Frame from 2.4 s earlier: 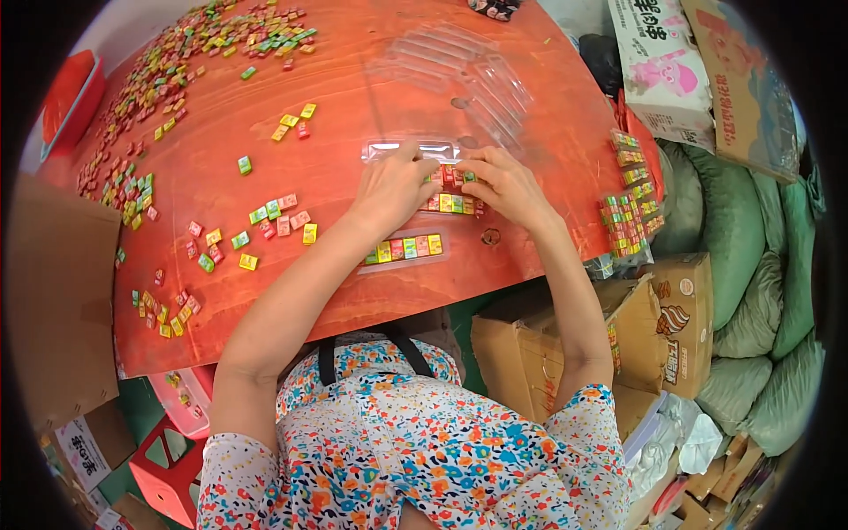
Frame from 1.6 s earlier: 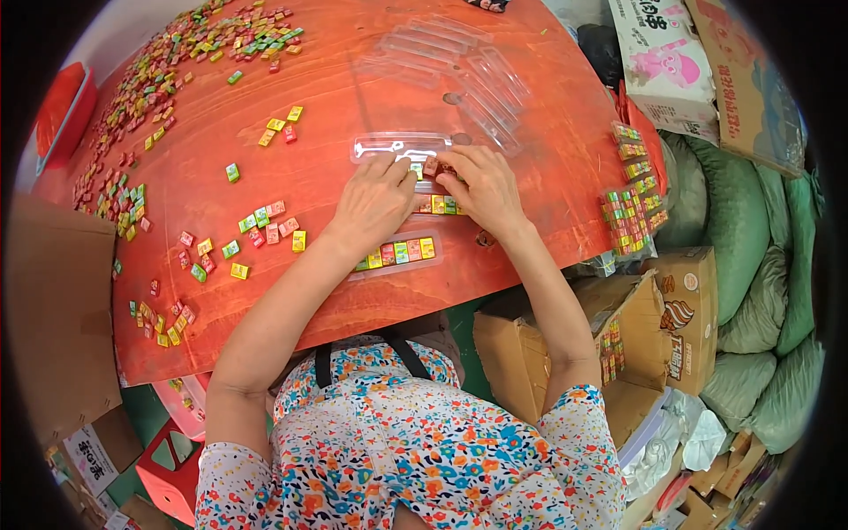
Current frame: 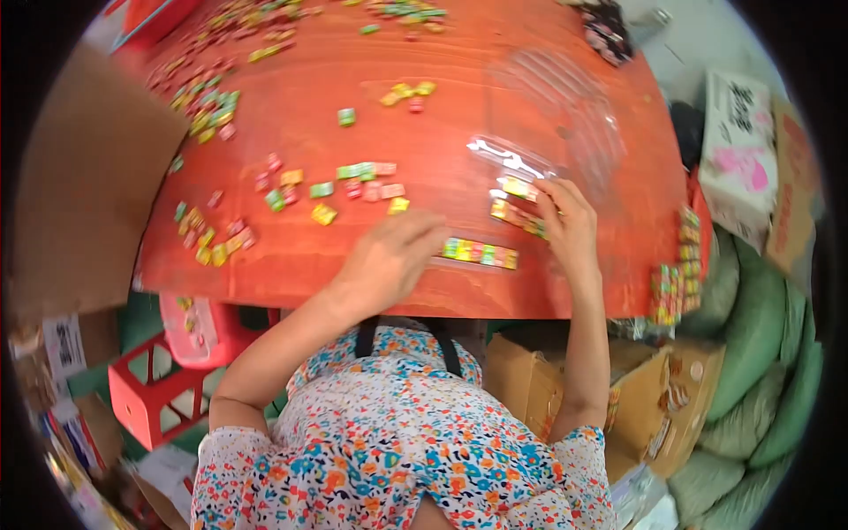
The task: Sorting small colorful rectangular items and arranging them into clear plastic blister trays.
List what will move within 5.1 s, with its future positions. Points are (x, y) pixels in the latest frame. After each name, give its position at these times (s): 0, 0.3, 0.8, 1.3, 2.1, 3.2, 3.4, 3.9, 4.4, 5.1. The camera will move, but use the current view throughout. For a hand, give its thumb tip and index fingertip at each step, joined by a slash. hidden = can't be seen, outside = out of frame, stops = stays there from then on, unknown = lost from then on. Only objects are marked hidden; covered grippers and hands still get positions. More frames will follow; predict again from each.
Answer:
yellow wrapped candy: (399, 205) (399, 205) (399, 205) hidden hidden (342, 240) (341, 238) (336, 240) (339, 237) (343, 233)
yellow wrapped candy: (323, 213) (323, 213) (337, 233) (353, 232) hidden hidden (297, 244) (262, 242) stops
red wrapped candy: (354, 188) (354, 188) (354, 188) (354, 188) (354, 188) (358, 199) (359, 195) (350, 235) (356, 234) (369, 233)
pink wrapped candy: (372, 191) (372, 191) (372, 191) (378, 215) (386, 224) (360, 226) (360, 226) hidden hidden hidden
pink wrapped candy: (386, 168) (386, 168) (386, 168) (386, 168) (405, 202) hidden hidden hidden hidden (394, 189)
pink wrapped candy: (392, 191) (392, 191) (380, 191) hidden hidden (384, 229) hidden hidden hidden (386, 227)
left hand: (421, 246)/(441, 226) (360, 275)/(364, 251) (348, 239)/(337, 223) (365, 244)/(353, 230) (387, 243)/(377, 215) (342, 255)/(332, 231) (315, 249)/(301, 222) (340, 257)/(329, 234) (354, 249)/(345, 230) (358, 258)/(353, 230)
right hand: (530, 192)/(526, 182) (403, 200)/(404, 182) (386, 202)/(378, 185) (393, 223)/(382, 207) (416, 208)/(406, 188) (365, 202)/(358, 189) (362, 203)/(356, 188) (356, 241)/(348, 222) (372, 234)/(362, 215) (397, 231)/(380, 214)

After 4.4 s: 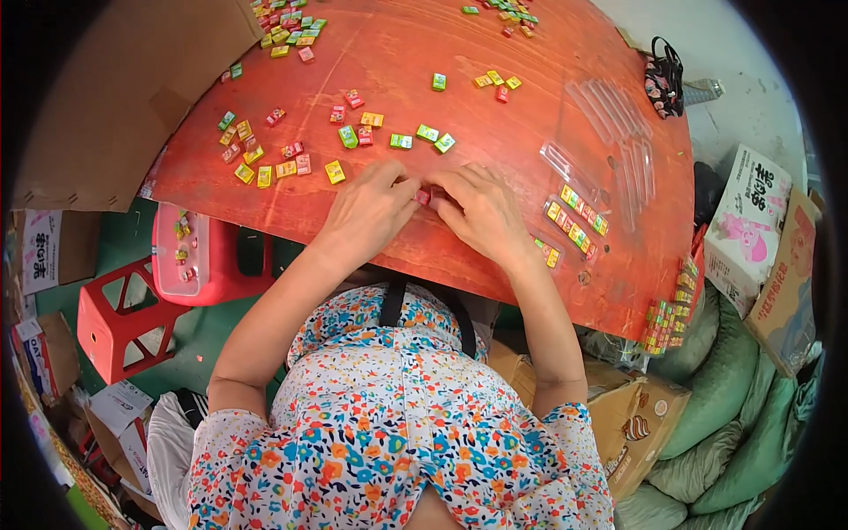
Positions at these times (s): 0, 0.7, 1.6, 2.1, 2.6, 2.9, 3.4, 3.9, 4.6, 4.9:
green wrapped candy: (427, 132) (427, 132) (427, 132) (427, 132) (433, 136) (418, 159) (394, 201) stops
green wrapped candy: (445, 143) (445, 143) (445, 143) (445, 143) (445, 143) (448, 144) (451, 202) stops
pink wrapped candy: hidden (475, 166) (477, 165) (484, 164) (490, 164) (496, 157) (506, 146) stops
pink wrapped candy: hidden (453, 199) hidden hidden hidden hidden hidden (502, 166) stops
orange wrapped candy: (372, 119) (372, 119) (372, 119) (372, 119) (372, 119) (372, 119) (372, 119) (368, 114) (397, 87) (403, 87)
red wrapped candy: (354, 99) (354, 99) (354, 99) (354, 99) (354, 99) (354, 99) (354, 99) (354, 96) (432, 161) (471, 200)
red wrapped candy: (337, 114) (337, 114) (337, 114) (337, 114) (337, 114) (337, 114) (337, 114) (348, 141) (364, 180) (372, 200)
left hand: (414, 210)/(412, 189) (418, 220)/(424, 191) (392, 208)/(396, 185) (415, 214)/(419, 185) (421, 135)/(428, 120) (405, 150)/(407, 141) (383, 185)/(367, 165) (344, 109)/(344, 96) (341, 120)/(344, 106) (366, 204)/(376, 179)
right hand: (438, 201)/(435, 180) (461, 206)/(451, 184) (427, 214)/(435, 191) (446, 209)/(448, 178) (477, 176)/(483, 155) (449, 156)/(450, 131) (455, 195)/(448, 165) (382, 115)/(374, 103) (408, 115)/(397, 92) (468, 214)/(462, 185)

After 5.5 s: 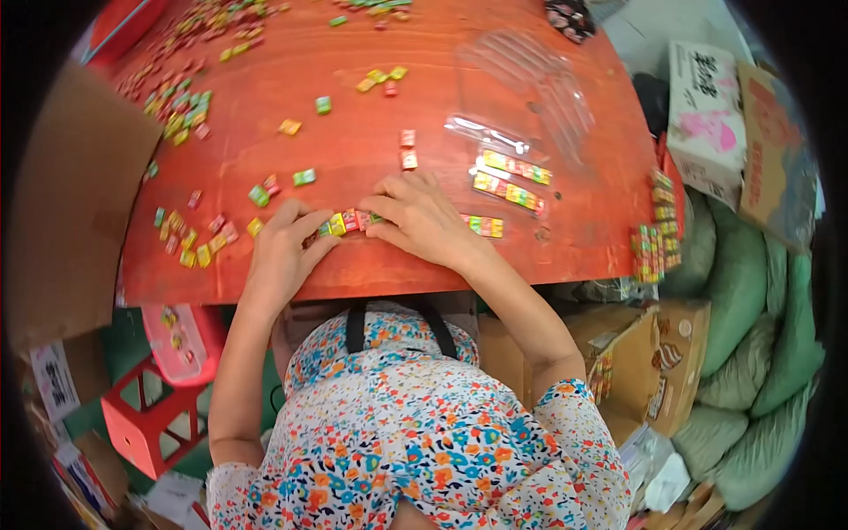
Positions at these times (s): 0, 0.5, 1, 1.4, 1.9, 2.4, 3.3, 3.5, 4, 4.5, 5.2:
clear blister tray of candies: (474, 224) (474, 224) (474, 224) (474, 224) (474, 224) (484, 232) (492, 207) (501, 194) (499, 172) (471, 141) (496, 161)
clear blister tray of candies: (509, 192) (509, 192) (509, 192) (509, 192) (509, 192) (509, 192) (493, 214) (501, 201) (496, 177) (470, 148) (490, 164)
clear blister tray of candies: (515, 167) (515, 167) (515, 167) (515, 167) (515, 167) (515, 167) (515, 167) (515, 167) (501, 181) (473, 153) (495, 169)
clear blister tray: (489, 138) (489, 138) (489, 138) (489, 138) (489, 138) (489, 138) (489, 138) (489, 138) (481, 145) (468, 157) (487, 171)
yellow wrapped candy: (337, 224) (482, 127) (449, 152) (449, 152) (449, 152) (449, 152) (449, 152) hidden hidden hidden hidden
green wrapped candy: (325, 228) (470, 125) (459, 134) (449, 141) (436, 150) (436, 150) (436, 150) hidden hidden hidden hidden
green wrapped candy: (375, 217) (507, 138) (500, 146) (493, 152) (484, 162) (484, 162) hidden hidden hidden hidden hidden
red wrapped candy: (350, 220) (493, 130) (463, 156) (463, 156) (463, 156) (463, 156) hidden hidden hidden hidden hidden
pink wrapped candy: (363, 220) (498, 135) (490, 143) (483, 150) (474, 159) (474, 159) hidden hidden hidden hidden hidden
left hand: (335, 238)/(331, 212) (469, 136)/(473, 118) (462, 178)/(463, 119) (482, 189)/(476, 124) (405, 230)/(390, 198) (441, 215)/(428, 222) (455, 198)/(444, 195) (468, 178)/(454, 173) (476, 150)/(455, 137) (441, 134)/(420, 115) (451, 170)/(473, 136)
right hand: (374, 230)/(367, 202) (500, 148)/(501, 128) (494, 166)/(499, 130) (484, 175)/(489, 133) (511, 226)/(519, 210) (523, 231)/(532, 223) (524, 211)/(533, 202) (531, 206)/(541, 197) (523, 191)/(536, 188) (502, 142)/(513, 134) (490, 156)/(489, 164)

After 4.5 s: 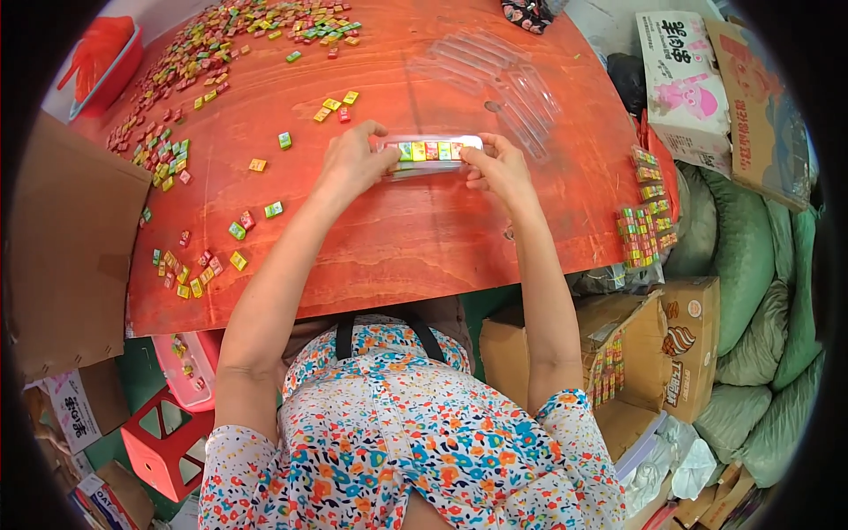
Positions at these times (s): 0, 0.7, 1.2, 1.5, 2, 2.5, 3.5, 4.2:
clear blister tray of candies: (431, 151) (462, 167) (577, 225) (619, 246) stops
clear blister tray of candies: (431, 158) (455, 171) (564, 226) (611, 246) (615, 248) hidden hidden hidden
clear blister tray of candies: (431, 163) (461, 175) (565, 229) (610, 246) (613, 248) hidden hidden hidden
clear blister tray: (431, 167) (452, 178) (557, 230) (606, 247) (611, 249) hidden hidden hidden
clear blister tray: hidden hidden (531, 135) (531, 135) (531, 135) (515, 119) (424, 184) hidden
clear blister tray: hidden hidden hidden hidden (543, 103) (539, 83) (397, 121) hidden
left hand: (400, 149)/(381, 134) (418, 182)/(435, 145) (510, 265)/(545, 217) (471, 285)/(489, 243) (478, 290)/(491, 248) (479, 291)/(491, 249) (366, 287)/(361, 251) (291, 292)/(257, 260)
right hand: (462, 147)/(477, 137) (453, 163)/(457, 170) (589, 246)/(579, 242) (619, 260)/(612, 261) (626, 280)/(600, 277) (518, 103)/(543, 90) (422, 158)/(419, 128) (288, 44)/(295, 49)

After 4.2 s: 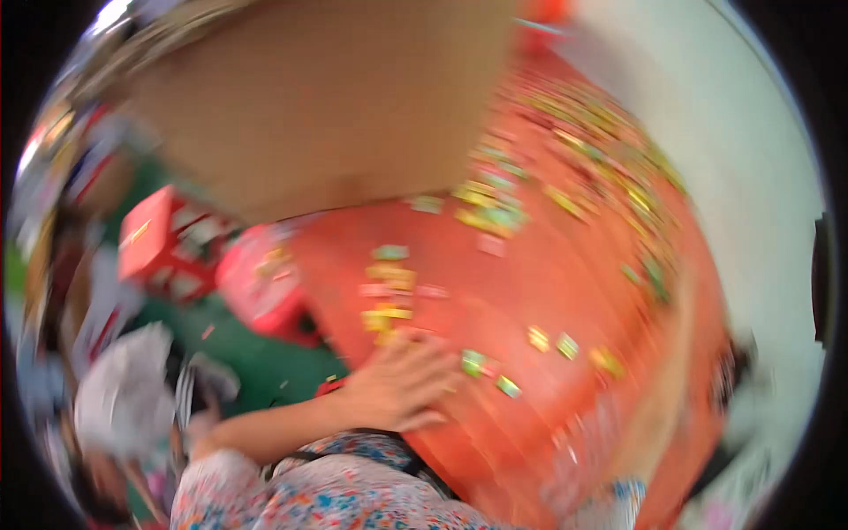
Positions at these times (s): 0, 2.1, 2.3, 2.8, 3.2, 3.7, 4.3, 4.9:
orange wrapped candy: hidden (511, 411) (511, 411) (506, 426) (480, 443) (480, 443) (480, 443) (491, 443)
red wrapped candy: hidden (489, 411) (489, 411) (489, 411) (489, 411) (470, 416) (445, 422) (462, 427)
left hand: (438, 421)/(454, 377) (443, 415)/(456, 406) (444, 424)/(457, 416) (445, 430)/(468, 418) (441, 413)/(461, 401) (480, 406)/(495, 403) (434, 428)/(459, 415) (474, 444)/(502, 430)
right hand: (643, 249)/(636, 248) (481, 435)/(497, 420) (489, 433)/(502, 420) (499, 431)/(511, 414) outside unknown

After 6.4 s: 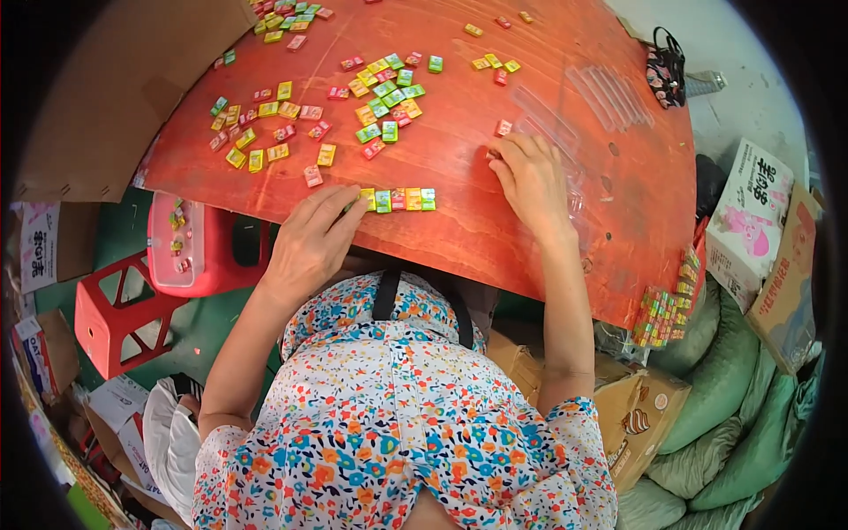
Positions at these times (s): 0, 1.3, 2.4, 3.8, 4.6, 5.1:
pink wrapped candy: (493, 154) hidden (446, 195) hidden hidden hidden
green wrapped candy: (383, 201) (351, 201) hidden hidden hidden hidden
left hand: (349, 223)/(359, 198) (342, 216)/(343, 186) (320, 191)/(317, 145) (527, 111)/(533, 101) (529, 167)/(547, 113) (529, 169)/(533, 100)
right hand: (493, 162)/(492, 147) (372, 157)/(373, 141) (359, 212)/(345, 175) (549, 137)/(555, 121) (545, 152)/(560, 124) (547, 139)/(561, 114)

